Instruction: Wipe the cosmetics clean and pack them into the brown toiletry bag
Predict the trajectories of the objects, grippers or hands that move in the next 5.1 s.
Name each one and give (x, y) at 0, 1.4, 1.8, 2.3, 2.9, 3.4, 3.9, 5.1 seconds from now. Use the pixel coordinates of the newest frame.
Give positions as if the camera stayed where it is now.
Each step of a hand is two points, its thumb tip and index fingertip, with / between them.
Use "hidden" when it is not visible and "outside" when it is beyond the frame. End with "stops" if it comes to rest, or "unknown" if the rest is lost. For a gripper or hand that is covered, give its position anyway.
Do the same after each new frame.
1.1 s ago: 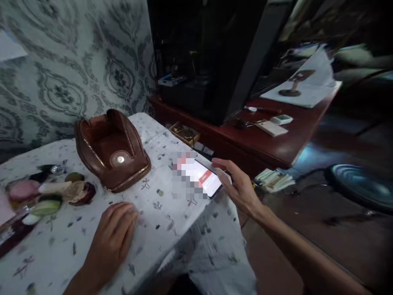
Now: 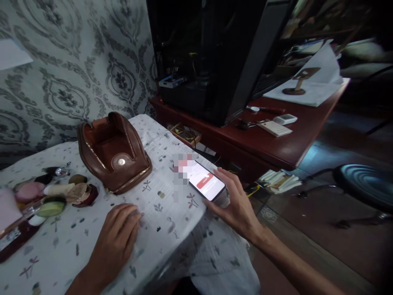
smartphone: (200, 178) (203, 181) (202, 177) (202, 176) (205, 175) (201, 174) (82, 215) (82, 215)
left hand: (134, 223)/(143, 217) (168, 176)/(169, 163) (169, 177)/(170, 163) (177, 181)/(176, 163) (180, 180)/(178, 162) (142, 216)/(144, 197) (69, 241)/(78, 230) (65, 207)/(65, 194)
right hand: (205, 196)/(213, 171) (210, 202)/(217, 176) (209, 199)/(216, 174) (207, 197)/(214, 172) (207, 197)/(213, 172) (204, 189)/(209, 167) (171, 216)/(164, 205) (71, 206)/(85, 177)

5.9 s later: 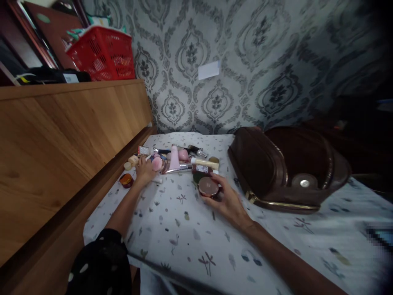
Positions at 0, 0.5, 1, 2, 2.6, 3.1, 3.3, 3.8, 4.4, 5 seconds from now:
red jar with rose-gold lid: (209, 188) (207, 191) (204, 193) (203, 193) (204, 196) (210, 191) (211, 192) (209, 198) stops
blue cloth: hidden (137, 148) (152, 158) (194, 186) (198, 192) (201, 191) (197, 191) (196, 196) (194, 194) (191, 195)
left hand: (154, 168)/(155, 161) (126, 141)/(127, 142) unknown
right hand: (204, 193)/(210, 174) (204, 197)/(207, 176) (203, 201)/(202, 177) (200, 205)/(202, 175) (200, 206)/(200, 188) (205, 198)/(205, 190) (205, 201)/(205, 187) (201, 209)/(200, 187) (201, 207)/(201, 185) (203, 204)/(200, 190)

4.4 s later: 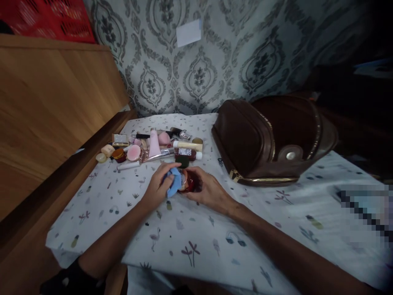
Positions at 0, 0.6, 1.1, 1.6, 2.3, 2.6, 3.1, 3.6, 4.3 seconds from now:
red jar with rose-gold lid: (190, 181) (189, 182) (185, 182) (184, 189) (193, 175) (193, 176) (192, 181) (189, 180) (189, 179)
blue cloth: (174, 181) (171, 183) (171, 179) (170, 181) (181, 174) (178, 175) (180, 177) (175, 182) (181, 177)
left hand: (174, 174)/(180, 165) (183, 187)/(184, 169) (179, 178)/(180, 165) (174, 169)/(178, 170) (181, 182)/(189, 174) (181, 181)/(186, 172) (178, 181)/(186, 172) (182, 179)/(185, 170) (180, 184)/(190, 177)
right hand: (183, 193)/(183, 170) (184, 191)/(181, 175) (189, 189)/(181, 166) (186, 193)/(176, 168) (194, 169)/(191, 168) (195, 165)/(186, 162) (190, 170)/(189, 177) (192, 169)/(182, 170) (188, 169)/(191, 174)

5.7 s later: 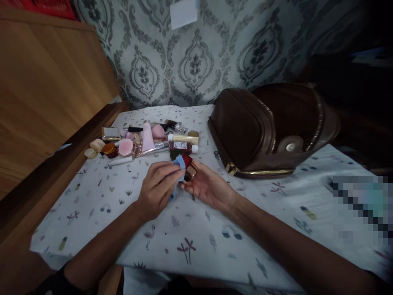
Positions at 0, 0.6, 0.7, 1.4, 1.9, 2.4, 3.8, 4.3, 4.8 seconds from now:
red jar with rose-gold lid: (187, 169) (183, 176) (183, 176) (187, 172) (190, 172) (190, 167) (172, 177) (173, 177) (216, 154)
blue cloth: (178, 170) (165, 179) (165, 180) (168, 180) (176, 176) (188, 173) (171, 190) (186, 180) (207, 167)
left hand: (176, 181)/(189, 172) (171, 170)/(177, 163) (172, 170)/(178, 165) (172, 170)/(179, 162) (175, 177)/(186, 168) (186, 191)/(201, 183) (169, 171)/(172, 161) unknown
right hand: (189, 159)/(182, 165) (177, 172)/(178, 183) (175, 179)/(177, 184) (181, 178)/(182, 163) (186, 165)/(186, 160) (193, 153)/(192, 168) (174, 193)/(171, 173) (177, 190)/(177, 161) (217, 176)/(229, 133)

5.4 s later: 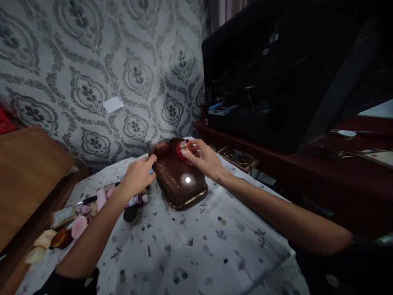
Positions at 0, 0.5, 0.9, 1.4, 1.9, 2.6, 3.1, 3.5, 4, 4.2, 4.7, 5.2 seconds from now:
red jar with rose-gold lid: (184, 150) (167, 155) (164, 160) (163, 162) (163, 161) (162, 163) (162, 164) hidden hidden hidden hidden hidden
blue cloth: (151, 170) hidden hidden hidden hidden hidden hidden (121, 229) (128, 228) (127, 229) (121, 228) (111, 227)
left hand: (152, 171)/(156, 164) (150, 175)/(155, 170) (145, 176)/(151, 171) (146, 177)/(152, 170) (147, 177)/(154, 165) (147, 177)/(154, 163) (147, 178)/(150, 159) (148, 219)/(155, 206) (127, 230)/(131, 227) (129, 232)/(128, 226) (122, 229)/(125, 215) (110, 227)/(115, 217)
right hand: (181, 151)/(185, 148) (164, 162)/(168, 157) (162, 163)/(165, 160) stops

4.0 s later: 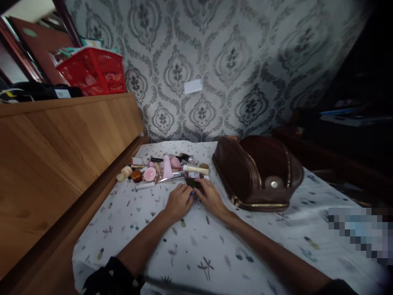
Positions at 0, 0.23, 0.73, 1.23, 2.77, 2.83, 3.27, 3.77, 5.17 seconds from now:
blue cloth: (192, 194) (190, 195) (184, 191) (179, 187) hidden hidden hidden hidden (191, 193)
small lilac container: (153, 165) (153, 165) (153, 165) (153, 165) hidden hidden hidden hidden (190, 204)
left hand: (191, 195)/(194, 195) (191, 198)/(190, 193) (185, 193)/(189, 184) (178, 186)/(182, 180) (153, 165)/(150, 162) (153, 165)/(150, 162) (153, 166)/(151, 165) (155, 159)/(150, 161) (186, 184)/(190, 182)
right hand: (196, 188)/(193, 181) (197, 190)/(194, 180) (194, 194)/(194, 181) (194, 195)/(192, 181) (194, 197)/(191, 183) (194, 198)/(191, 183) (193, 199)/(191, 183) (193, 197)/(191, 182) (195, 204)/(192, 183)

